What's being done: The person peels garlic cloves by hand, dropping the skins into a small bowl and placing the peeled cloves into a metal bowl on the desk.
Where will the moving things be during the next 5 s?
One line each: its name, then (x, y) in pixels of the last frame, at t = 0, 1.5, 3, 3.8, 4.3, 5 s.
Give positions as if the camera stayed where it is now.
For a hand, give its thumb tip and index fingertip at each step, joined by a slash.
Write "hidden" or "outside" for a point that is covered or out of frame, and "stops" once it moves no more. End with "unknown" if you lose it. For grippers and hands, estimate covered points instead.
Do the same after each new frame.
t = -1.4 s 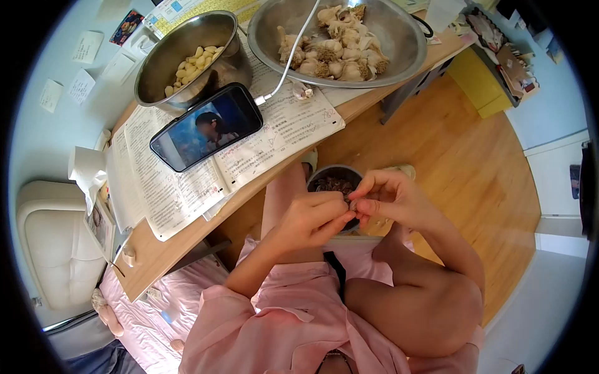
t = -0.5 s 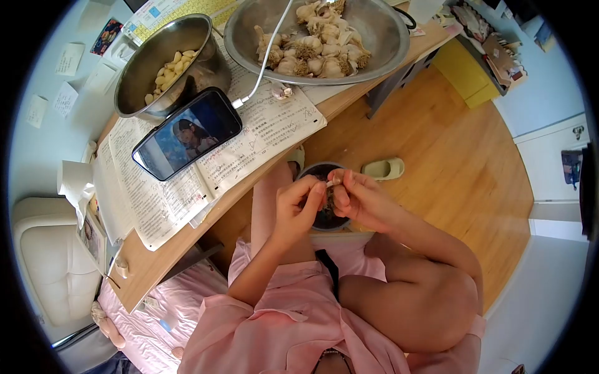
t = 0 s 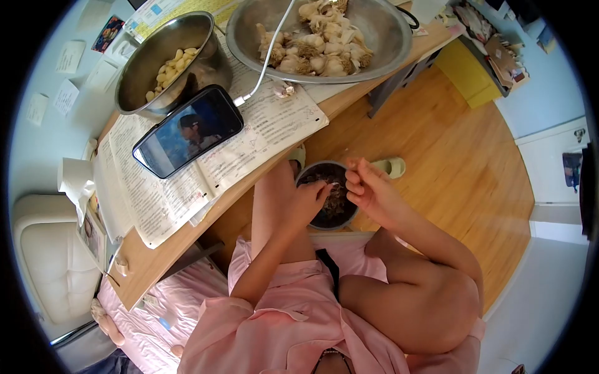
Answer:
small garlic clove: (353, 166) hidden hidden (334, 190) (332, 184) (344, 171)
left hand: (328, 186)/(323, 192) (335, 200)/(337, 198) (314, 216)/(314, 201) (325, 193)/(325, 187) (326, 182)/(323, 180) (326, 184)/(324, 179)
right hand: (364, 159)/(350, 163) (434, 351)/(384, 372) (355, 253)/(341, 245) (340, 201)/(335, 189) (337, 188)/(329, 185) (354, 169)/(343, 169)

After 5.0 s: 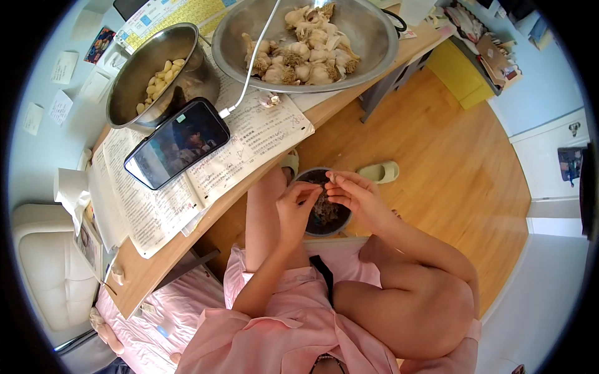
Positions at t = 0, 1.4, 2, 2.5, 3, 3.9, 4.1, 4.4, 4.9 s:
small garlic clove: (332, 179) (329, 201) (328, 201) (329, 195) (323, 196) (336, 185) (336, 186) (334, 190) (332, 199)
left hand: (315, 191)/(313, 187) (323, 200)/(321, 204) (322, 199)/(322, 204) (325, 195)/(324, 201) (319, 193)/(321, 203) (319, 199)/(318, 203) (318, 200)/(320, 200) (321, 193)/(323, 191) (328, 204)/(325, 204)
right hand: (342, 176)/(331, 176) (335, 199)/(332, 197) (340, 195)/(332, 194) (336, 192)/(327, 188) (331, 198)/(329, 190) (346, 181)/(336, 176) (345, 182)/(338, 177) (342, 187)/(336, 184) (340, 194)/(333, 191)

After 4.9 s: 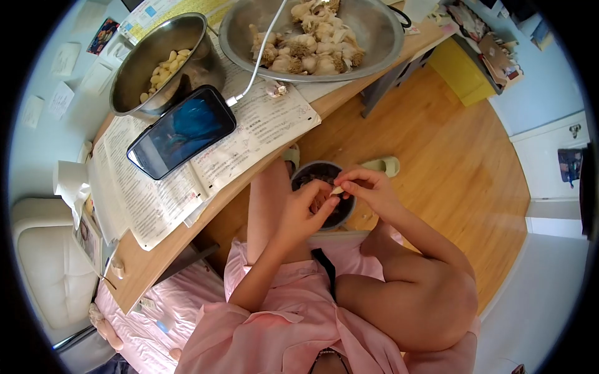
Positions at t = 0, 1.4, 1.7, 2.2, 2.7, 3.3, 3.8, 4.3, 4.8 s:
small garlic clove: (337, 190) (339, 199) (341, 202) (343, 200) (338, 194) (340, 200) (340, 201) (339, 197) (344, 201)
left hand: (333, 195)/(330, 195) (332, 208)/(327, 207) (326, 200)/(321, 201) (321, 192)/(317, 194) (337, 205)/(334, 189) (333, 205)/(334, 198) (328, 203)/(329, 194) (336, 208)/(326, 202) (341, 200)/(332, 202)
right hand: (345, 185)/(339, 181) (347, 206)/(336, 188) (347, 210)/(337, 192) (343, 198)/(337, 195) (344, 194)/(340, 188) (344, 196)/(339, 194) (344, 192)/(339, 194) (343, 197)/(340, 194) (347, 190)/(342, 189)

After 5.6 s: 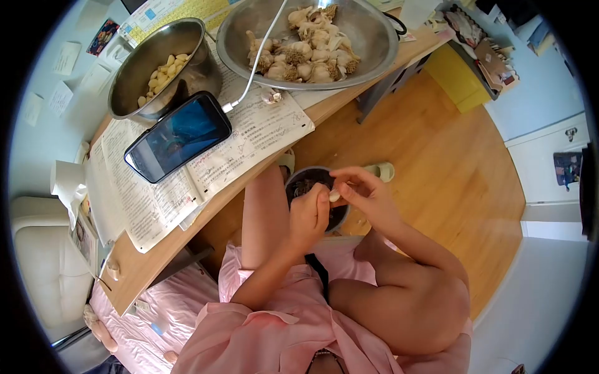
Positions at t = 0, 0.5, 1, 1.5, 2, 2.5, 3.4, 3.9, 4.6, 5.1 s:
small garlic clove: (334, 195) (334, 191) (338, 198) (345, 193) (347, 199) (346, 198) (344, 190) (344, 190) (343, 193) (340, 204)
left hand: (327, 190)/(326, 199) (336, 194)/(326, 199) (329, 192)/(333, 201) (335, 198)/(339, 187) (338, 205)/(341, 193) (334, 203)/(337, 197) (337, 199)/(338, 186) (333, 193)/(332, 187) (340, 196)/(330, 196) (332, 194)/(335, 201)
right hand: (340, 188)/(336, 182) (340, 193)/(336, 189) (343, 201)/(343, 197) (346, 200)/(352, 192) (349, 205)/(356, 198) (348, 205)/(355, 197) (351, 196)/(347, 183) (348, 196)/(344, 182) (343, 193)/(342, 190) (344, 202)/(345, 195)

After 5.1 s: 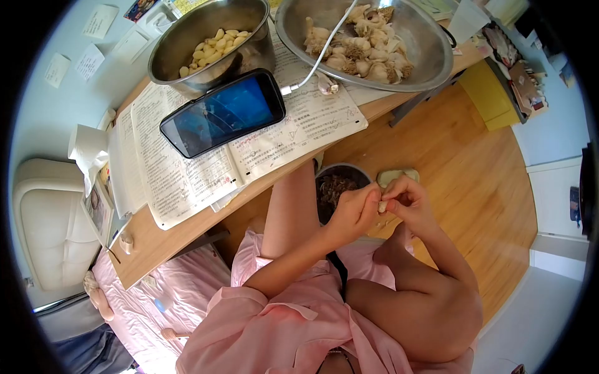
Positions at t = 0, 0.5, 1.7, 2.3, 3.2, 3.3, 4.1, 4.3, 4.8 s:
small garlic clove: (383, 206) (382, 190) (278, 121) hidden hidden hidden hidden hidden hidden
garlic piece with stem: hidden hidden hidden (333, 87) (389, 185) (390, 190) (389, 164) (410, 172) (389, 180)
left hand: (378, 194)/(378, 202) (370, 184)/(361, 183) (262, 142)/(268, 130) (330, 108)/(318, 101) (389, 190)/(394, 171) (389, 189)/(398, 181) (378, 185)/(384, 178) (345, 185)/(352, 182) (349, 187)/(348, 184)
right hand: (388, 204)/(388, 197) (387, 191)/(380, 180) (382, 192)/(370, 191) (381, 190)/(369, 188) (395, 191)/(376, 180) (395, 187)/(374, 181) (402, 152)/(381, 159) (418, 158)/(402, 167) (393, 167)/(380, 177)

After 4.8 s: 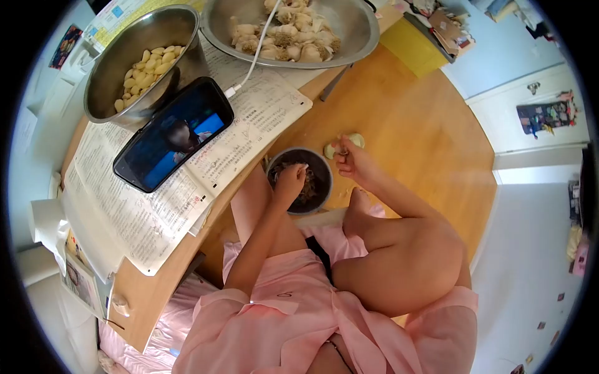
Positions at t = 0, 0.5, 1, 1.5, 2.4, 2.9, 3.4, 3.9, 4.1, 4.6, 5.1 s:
garlic piece with stem: (343, 150) (312, 162) (312, 161) (340, 140) (285, 72) stops
purplish garlic clove: hidden hidden hidden hidden (324, 159) (329, 157) (358, 173) hidden hidden hidden hidden
left hand: (305, 169)/(303, 166) (311, 168)/(307, 160) (309, 170)/(306, 160) (293, 161)/(297, 158) (315, 164)/(312, 160) (323, 161)/(319, 160) (332, 168)/(327, 161) (325, 177)/(327, 175) stops
right hand: (343, 136)/(333, 149) (315, 151)/(311, 168) (314, 165)/(312, 168) (341, 142)/(335, 140) (323, 171)/(319, 154) (333, 163)/(330, 157) (360, 171)/(360, 165) (498, 168)/(500, 188) (510, 164)/(499, 200) (502, 159)/(501, 184) (481, 168)/(499, 195)

